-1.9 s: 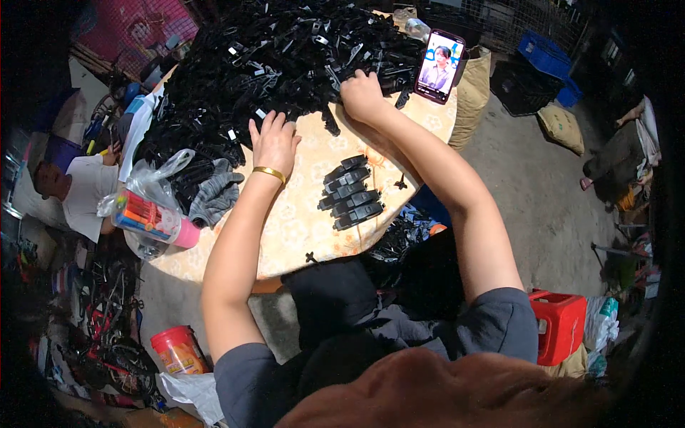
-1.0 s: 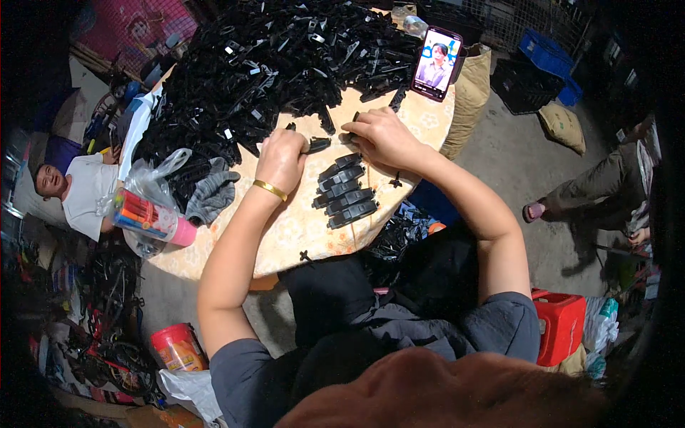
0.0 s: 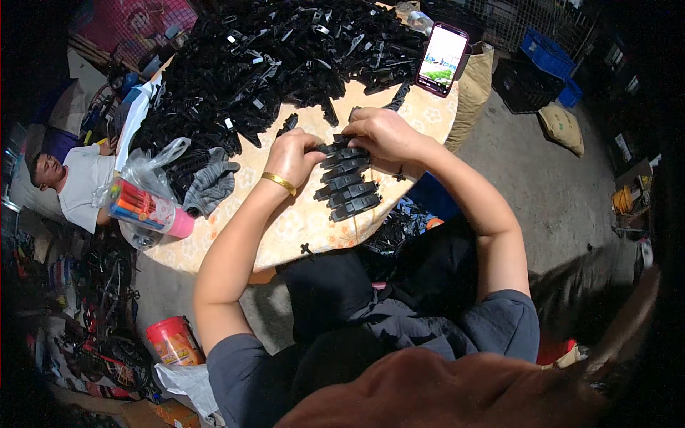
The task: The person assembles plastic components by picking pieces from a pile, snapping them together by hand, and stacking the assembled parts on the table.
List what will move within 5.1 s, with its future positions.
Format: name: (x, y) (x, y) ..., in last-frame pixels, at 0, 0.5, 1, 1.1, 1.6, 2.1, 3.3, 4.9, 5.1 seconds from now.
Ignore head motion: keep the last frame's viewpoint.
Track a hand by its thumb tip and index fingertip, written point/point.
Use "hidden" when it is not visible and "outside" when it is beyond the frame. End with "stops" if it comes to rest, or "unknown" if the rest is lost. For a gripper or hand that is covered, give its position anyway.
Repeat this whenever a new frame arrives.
black plastic clip: (355, 207) (355, 207) (358, 216) (365, 232) hidden hidden hidden hidden hidden
black plastic clip: (352, 194) (352, 194) (354, 203) (358, 210) (358, 210) (358, 210) hidden hidden hidden
black plastic clip: (339, 185) (339, 185) (343, 192) (344, 201) (344, 201) (344, 201) (344, 201) hidden hidden
black plastic clip: (345, 169) (345, 169) (347, 178) (351, 185) (351, 185) (351, 185) (351, 185) (351, 185) (362, 223)
black plastic clip: (345, 157) (345, 157) (344, 168) (343, 175) (343, 175) (343, 175) (343, 175) (343, 175) (358, 207)
black plastic clip: (333, 146) (334, 147) (338, 154) (344, 162) (344, 162) (344, 162) (344, 162) (344, 162) (359, 194)
black plastic clip: (288, 125) (288, 125) (288, 125) (288, 125) (336, 148) (337, 143) (354, 171) (354, 171) (363, 181)
black plastic clip: hidden hidden hidden hidden hidden hidden (327, 111) (336, 149) (353, 168)
left hand: (321, 157)/(319, 148) (324, 158)/(320, 148) (330, 164)/(326, 153) (331, 157)/(325, 149) (325, 157)/(323, 145) (327, 156)/(321, 148) (331, 144)/(333, 139) (331, 159)/(326, 149) (338, 178)/(336, 165)
right hand: (354, 144)/(348, 133) (353, 147)/(350, 136) (351, 153)/(348, 145) (353, 138)/(352, 133) (357, 131)/(346, 118) (360, 144)/(353, 130) (351, 111)/(342, 95) (351, 155)/(347, 142) (373, 114)/(367, 104)

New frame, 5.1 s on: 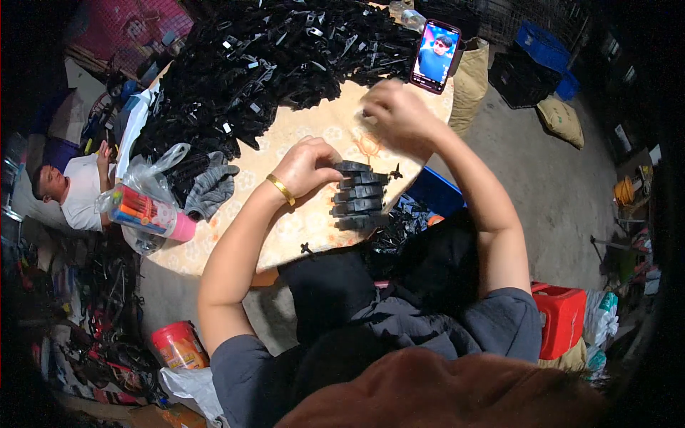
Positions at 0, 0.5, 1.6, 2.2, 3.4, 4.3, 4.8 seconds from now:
black plastic clip: (359, 193) (363, 213) stops
black plastic clip: (362, 180) (370, 198) stops
black plastic clip: (351, 167) (357, 187) stops
black plastic clip: hidden (318, 128) (321, 132) (321, 142) (338, 156) (348, 175) (348, 175)
left hand: (337, 177)/(335, 165) (320, 144)/(316, 123) (324, 142)/(321, 131) (326, 154)/(320, 138) (334, 166)/(326, 155) (340, 157)/(330, 154) (334, 138)/(332, 130)
right hand: (370, 113)/(363, 103) (332, 134)/(320, 113) (314, 86)/(316, 78) (360, 140)/(372, 133) (365, 147)/(360, 132) (351, 142)/(350, 130) (360, 120)/(357, 111)

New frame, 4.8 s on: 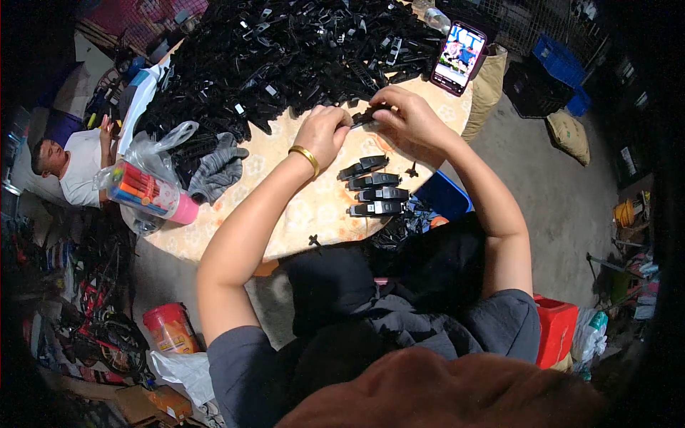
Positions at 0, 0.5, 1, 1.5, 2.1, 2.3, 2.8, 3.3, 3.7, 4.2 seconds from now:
black plastic clip: (362, 118) (360, 138) (357, 138) (360, 146) (371, 165) stops
black plastic clip: hidden hidden hidden hidden hidden hidden (342, 125) (352, 142) (354, 148) (357, 164)
left hand: (348, 130)/(346, 122) (343, 147)/(342, 137) (341, 150)/(337, 136) (346, 152)/(342, 142) (288, 98)/(286, 88) (296, 103)/(300, 96) (343, 141)/(327, 125) (338, 148)/(331, 134) (340, 154)/(333, 143) (309, 117)/(305, 93)
right hand: (376, 115)/(373, 106) (369, 112)/(365, 113) (374, 142)/(371, 128) (366, 148)/(363, 135) (351, 111)/(354, 102) (356, 110)/(358, 101) (366, 148)/(358, 133) (371, 146)/(360, 130) (363, 152)/(353, 138) (352, 110)/(340, 96)

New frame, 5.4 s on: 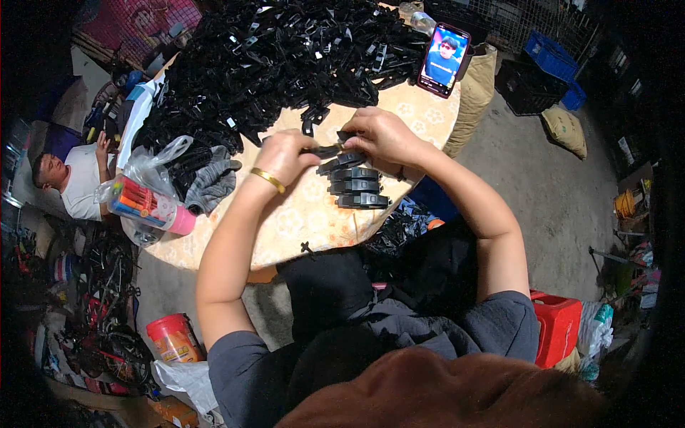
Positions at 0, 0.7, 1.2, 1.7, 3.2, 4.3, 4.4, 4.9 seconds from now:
black plastic clip: (324, 152) (327, 151) (339, 170) stops
black plastic clip: hidden hidden hidden hidden (335, 149) (346, 163) stops
left hand: (317, 160)/(313, 147) (325, 161)/(316, 151) (265, 109)/(241, 82) (304, 127)/(292, 100) (336, 156)/(332, 146) (333, 151)/(328, 139) (331, 151)/(325, 141) (337, 157)/(331, 147)
right hand: (349, 146)/(348, 133) (340, 153)/(336, 140) (306, 136)/(301, 120) (344, 139)/(343, 128) (352, 157)/(344, 143) (352, 146)/(346, 132) (356, 142)/(350, 127) (355, 157)/(351, 142)

